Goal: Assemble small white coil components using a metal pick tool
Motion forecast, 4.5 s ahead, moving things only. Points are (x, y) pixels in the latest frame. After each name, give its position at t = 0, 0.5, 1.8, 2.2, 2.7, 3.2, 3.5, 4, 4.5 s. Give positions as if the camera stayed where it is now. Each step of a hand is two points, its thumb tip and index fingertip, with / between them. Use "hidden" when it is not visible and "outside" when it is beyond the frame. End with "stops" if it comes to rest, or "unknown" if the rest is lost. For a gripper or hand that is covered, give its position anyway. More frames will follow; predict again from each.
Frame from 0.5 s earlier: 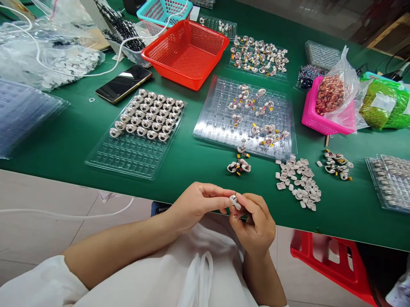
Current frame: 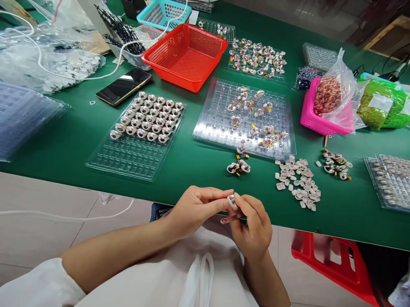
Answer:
white C-shaped coil component: (232, 202) (234, 202) (234, 200) (232, 199) (229, 214) (227, 222) (225, 222) (227, 227) (234, 222)
metal pick tool: (231, 219) (238, 216) (243, 211) (243, 212) (248, 212) (246, 217) (244, 219) (242, 224) hidden
left hand: (234, 201)/(237, 202) (236, 203)/(238, 199) (235, 202)/(235, 196) (237, 203)/(238, 195) (233, 215)/(232, 204) (232, 220)/(227, 201) (230, 220)/(227, 204) (231, 228)/(229, 204) (233, 241)/(241, 197)
right hand: (233, 207)/(233, 197) (232, 206)/(234, 197) (234, 205)/(230, 195) (236, 206)/(230, 195) (237, 212)/(235, 206) (230, 220)/(226, 214) (227, 220)/(223, 216) (225, 223)/(218, 218) (229, 220)/(225, 210)

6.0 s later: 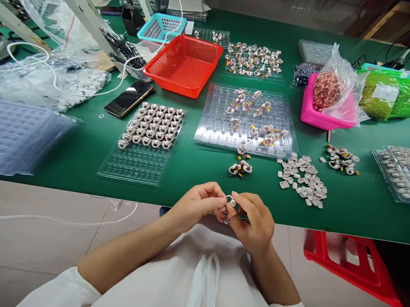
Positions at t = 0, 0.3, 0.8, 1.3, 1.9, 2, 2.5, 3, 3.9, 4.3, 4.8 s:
white C-shaped coil component: (231, 201) (229, 206) (226, 207) (224, 206) (135, 146) (126, 139) (126, 146) (131, 147) stops
metal pick tool: (234, 218) (232, 217) (227, 232) (225, 228) (221, 208) (219, 207) (248, 206) (255, 178) (263, 183) (258, 185) (261, 181)
white coil component with yellow tab: (246, 168) (246, 168) (246, 168) (246, 168) (246, 168) (246, 168) (246, 168) (244, 169) (250, 184) stops
tangled bunch of white coil components: (235, 170) (235, 170) (235, 170) (235, 170) (235, 170) (235, 170) (235, 170) (235, 170) (242, 183) stops
left hand: (231, 202)/(223, 204) (231, 203)/(224, 207) (236, 219)/(235, 208) (230, 217)/(227, 207) (132, 149)/(137, 146) (120, 145)/(128, 143) (116, 150)/(131, 151) (225, 188)/(235, 180) (236, 185)/(246, 177) (238, 187)/(245, 185) (243, 193)/(245, 185)
right hand: (231, 205)/(230, 195) (231, 212)/(226, 196) (228, 213)/(225, 200) (227, 211)/(221, 198) (214, 206)/(205, 190) (215, 206)/(204, 195) (242, 200)/(234, 192) (250, 174)/(246, 171) (256, 185)/(252, 184) (252, 184)/(249, 183) (253, 183)/(249, 183)

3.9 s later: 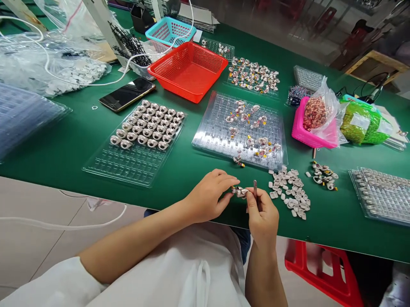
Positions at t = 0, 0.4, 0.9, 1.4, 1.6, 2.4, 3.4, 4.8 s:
metal pick tool: (256, 192) (251, 194) (253, 189) (251, 197) (249, 197) (254, 195) (248, 198) (242, 209)
white coil component with yellow tab: (243, 192) (241, 192) (241, 194) (239, 195) (239, 194) (242, 192) (233, 205) (225, 218)
tangled bunch of white coil components: (235, 190) (233, 192) (235, 193) (231, 192) (232, 193) (227, 189) (227, 179) (227, 179)
left hand: (230, 193)/(240, 185) (232, 194)/(238, 193) (236, 200)/(239, 193) (228, 194)/(233, 196) (228, 193)/(236, 197) (223, 193)/(236, 183) (233, 212)/(235, 207) (227, 221)/(234, 218)
right hand: (248, 193)/(245, 192) (245, 192)/(242, 191) (246, 192)/(242, 191) (246, 195)/(241, 193) (245, 195)/(240, 193) (249, 192)/(246, 189) (240, 200)/(235, 202) (229, 219)/(224, 223)

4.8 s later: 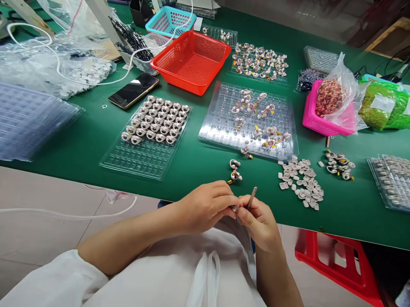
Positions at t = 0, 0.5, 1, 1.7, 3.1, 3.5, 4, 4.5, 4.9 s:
metal pick tool: (251, 200) (257, 203) (248, 217) (247, 212) (245, 204) (247, 207) (245, 199) (250, 193) (249, 198)
white coil component with yellow tab: (235, 208) (236, 204) (234, 203) (233, 205) (231, 197) (233, 196) (234, 197) stops
left hand: (237, 211)/(244, 208) (235, 209)/(243, 194) (231, 202)/(234, 201) (227, 203)/(235, 201) (229, 200)/(235, 196) (233, 197)/(232, 193) (233, 199)/(239, 195) stops
right hand: (238, 209)/(234, 213) (241, 207)/(236, 208) (238, 213)/(235, 212) (238, 210)/(234, 200) (238, 199)/(233, 197) (237, 201)/(234, 198) (235, 202)/(234, 198) (237, 197)/(236, 194) (237, 199)/(237, 196)

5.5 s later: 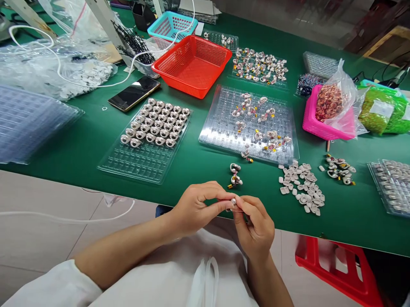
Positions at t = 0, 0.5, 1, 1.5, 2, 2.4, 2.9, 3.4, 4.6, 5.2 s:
metal pick tool: (245, 217) (247, 223) (248, 221) (227, 211) (226, 227) (241, 210) (251, 201) (256, 216) (249, 213) (248, 219)
white coil component with yellow tab: (233, 202) (228, 217) (228, 218) (228, 206) (228, 217) (228, 194) (232, 201) (234, 204) (231, 203) (229, 208)
left hand: (233, 204)/(239, 202) (231, 225)/(232, 207) (231, 225)/(230, 209) (232, 217)/(222, 214) (229, 228)/(227, 222) (235, 196)/(234, 190) (231, 201)/(237, 192) (230, 201)/(241, 202) (244, 205)/(233, 201) (240, 212)/(230, 205)
right hand: (236, 209)/(232, 202) (230, 219)/(224, 216) (232, 218)/(226, 216) (237, 209)/(228, 199) (236, 215)/(219, 216) (231, 210)/(239, 203) (241, 202)/(238, 202) (244, 209)/(237, 209) (236, 206)/(234, 205) (236, 215)/(230, 212)

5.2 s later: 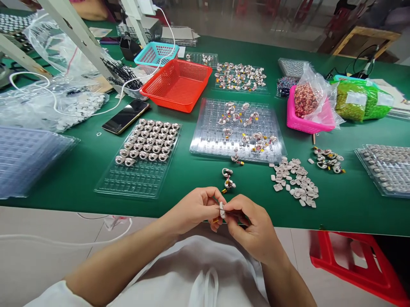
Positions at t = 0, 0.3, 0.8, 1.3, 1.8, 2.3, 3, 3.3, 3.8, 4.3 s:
metal pick tool: (241, 219) (239, 212) (241, 217) (239, 196) (236, 192) (232, 193) (241, 214) (222, 215) (233, 212) (222, 216)
white coil component with yellow tab: (222, 211) (223, 209) (225, 212) (229, 203) (226, 201) (224, 201) (222, 199) (222, 200) (220, 201) (223, 203)
left hand: (232, 213)/(223, 208) (235, 213)/(226, 207) (230, 217)/(224, 206) (226, 207)/(230, 200) (218, 203)/(224, 202) (220, 203)/(226, 202) (222, 202)/(223, 200) (225, 205)/(223, 202) (218, 206)/(221, 203) (221, 203)/(223, 196)
right hand: (230, 217)/(223, 214) (228, 213)/(224, 212) (232, 216)/(228, 218) (229, 203)/(230, 205) (227, 199)/(227, 204) (225, 200)/(224, 204) (228, 206)/(221, 205) (230, 210)/(219, 207) (225, 207)/(220, 206) (230, 213)/(221, 208)

